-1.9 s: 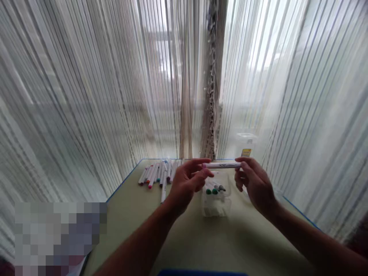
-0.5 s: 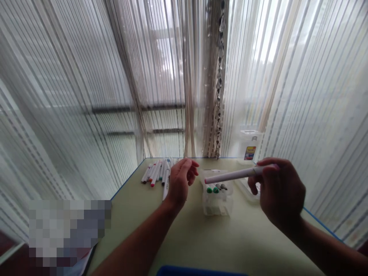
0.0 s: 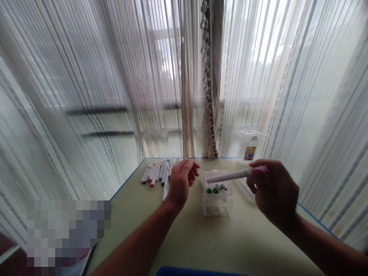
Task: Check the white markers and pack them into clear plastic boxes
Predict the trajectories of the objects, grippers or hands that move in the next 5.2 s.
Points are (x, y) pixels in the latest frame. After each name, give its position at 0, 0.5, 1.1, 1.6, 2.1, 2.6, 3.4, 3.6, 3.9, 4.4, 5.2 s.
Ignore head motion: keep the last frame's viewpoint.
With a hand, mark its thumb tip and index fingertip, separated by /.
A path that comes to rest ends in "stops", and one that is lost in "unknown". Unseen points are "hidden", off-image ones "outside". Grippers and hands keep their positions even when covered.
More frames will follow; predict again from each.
white marker with pink ends: (237, 175) (229, 175) (220, 176) (220, 176) (223, 177) (224, 176) (240, 174) (236, 168) (234, 168) (228, 165) (249, 172)
left hand: (194, 161)/(199, 169) (195, 163)/(200, 171) (196, 164)/(201, 171) (196, 163)/(200, 170) (197, 164)/(199, 171) (196, 164)/(199, 170) (200, 169)/(203, 171) (212, 180)/(213, 171) (214, 175)/(214, 172) (201, 165)/(202, 164) (198, 167)/(201, 167)
right hand: (252, 170)/(251, 169) (236, 177)/(238, 173) (229, 183)/(228, 177) (225, 182)/(225, 177) (225, 181)/(224, 177) (227, 180)/(228, 177) (260, 167)/(257, 165) (258, 161)/(255, 160) (251, 161)/(248, 161) (250, 166)/(251, 165) (266, 164)/(268, 167)

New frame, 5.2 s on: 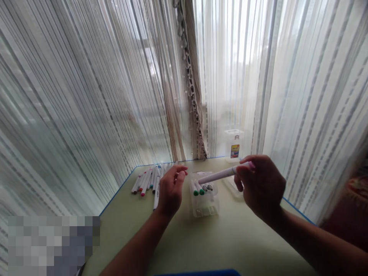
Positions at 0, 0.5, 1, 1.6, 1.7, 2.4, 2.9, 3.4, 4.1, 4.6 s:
white marker with pink ends: (225, 173) (203, 185) (197, 188) (199, 189) (198, 187) (227, 170) (223, 170) (211, 173) (225, 171) (209, 179)
left hand: (184, 172)/(187, 171) (186, 174)/(194, 176) (187, 175)/(194, 177) (187, 173)/(194, 177) (187, 174)/(194, 176) (185, 173)/(193, 176) (209, 194)/(204, 186) (189, 175)/(190, 170) (183, 176)/(187, 175) (185, 176)/(189, 176)
right hand: (238, 165)/(242, 167) (204, 189)/(209, 189) (201, 194)/(197, 190) (199, 195)/(195, 188) (200, 194)/(195, 188) (239, 148)/(234, 153) (230, 153)/(228, 159) (227, 178)/(229, 174) (247, 157)/(247, 160) (212, 182)/(216, 178)

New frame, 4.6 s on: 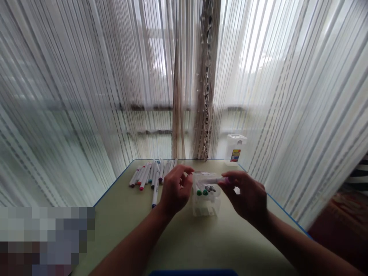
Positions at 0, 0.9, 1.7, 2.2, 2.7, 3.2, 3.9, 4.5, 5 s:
white marker with pink ends: (214, 181) (203, 187) stops
left hand: (189, 175)/(193, 175) (191, 176)/(195, 178) (190, 176)/(195, 178) (189, 175)/(193, 177) (174, 168)/(177, 171) (177, 176)/(179, 172) (155, 172)/(162, 164) (160, 172)/(162, 170) (171, 176)/(172, 175)
right hand: (218, 184)/(222, 180) (205, 194)/(205, 189) (203, 191)/(198, 188) (220, 177)/(216, 178) (219, 171)/(224, 183) (219, 171)/(222, 182) (217, 173)/(222, 185) (217, 176)/(223, 188) (216, 177)/(224, 189)

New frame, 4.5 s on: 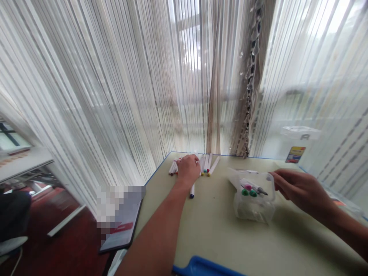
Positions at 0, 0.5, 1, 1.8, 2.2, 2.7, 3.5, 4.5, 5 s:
white marker with pale ends: (214, 165) (214, 165) (214, 165) (214, 165) (214, 165) (214, 165) (214, 165) (222, 167) (225, 147)
left hand: (195, 163)/(198, 162) (207, 168)/(207, 168) (217, 174)/(215, 168) (221, 179)/(217, 173) (222, 178)/(216, 174) (226, 181)/(219, 175) (226, 181)/(220, 182) (212, 170)/(214, 163) (209, 156)/(209, 150)
right hand: (268, 174)/(275, 190) (267, 175)/(276, 191) (267, 173)/(275, 190) (266, 175)/(274, 191) (266, 174)/(274, 191) (266, 175)/(275, 191) (266, 174)/(274, 191) (267, 171)/(274, 188) (272, 168)/(269, 177)

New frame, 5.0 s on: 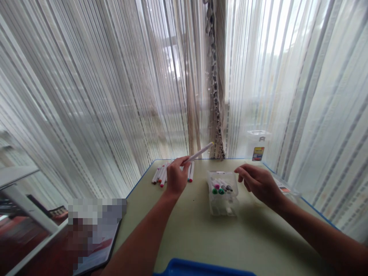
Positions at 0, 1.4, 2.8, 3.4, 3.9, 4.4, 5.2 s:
white marker with pale ends: (198, 154) (224, 169) (225, 167) (222, 168) (223, 168) (222, 168) (223, 171)
left hand: (188, 163)/(189, 157) (210, 173)/(211, 166) (210, 170)/(210, 165) (201, 167)/(208, 166) (205, 169)/(208, 168) (208, 169)/(209, 168) (210, 169)/(211, 171)
right hand: (237, 169)/(237, 177) (238, 174)/(238, 170) (239, 171)/(238, 168) (247, 168)/(239, 165) (247, 168)/(240, 166) (240, 171)/(238, 168) (238, 171)/(236, 172)

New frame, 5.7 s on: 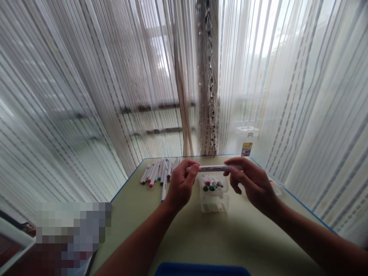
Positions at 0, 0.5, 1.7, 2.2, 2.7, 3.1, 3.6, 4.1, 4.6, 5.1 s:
left hand: (198, 165)/(199, 171) (200, 166)/(200, 169) (203, 173)/(202, 171) (203, 167)/(201, 172) (201, 166)/(202, 173) (202, 170)/(203, 172) (201, 175)/(203, 173) (204, 170)/(204, 174) (201, 169)/(204, 173) (203, 170)/(203, 173)
right hand: (230, 167)/(226, 166) (236, 165)/(228, 167) (234, 174)/(229, 169) (232, 168)/(229, 171) stops

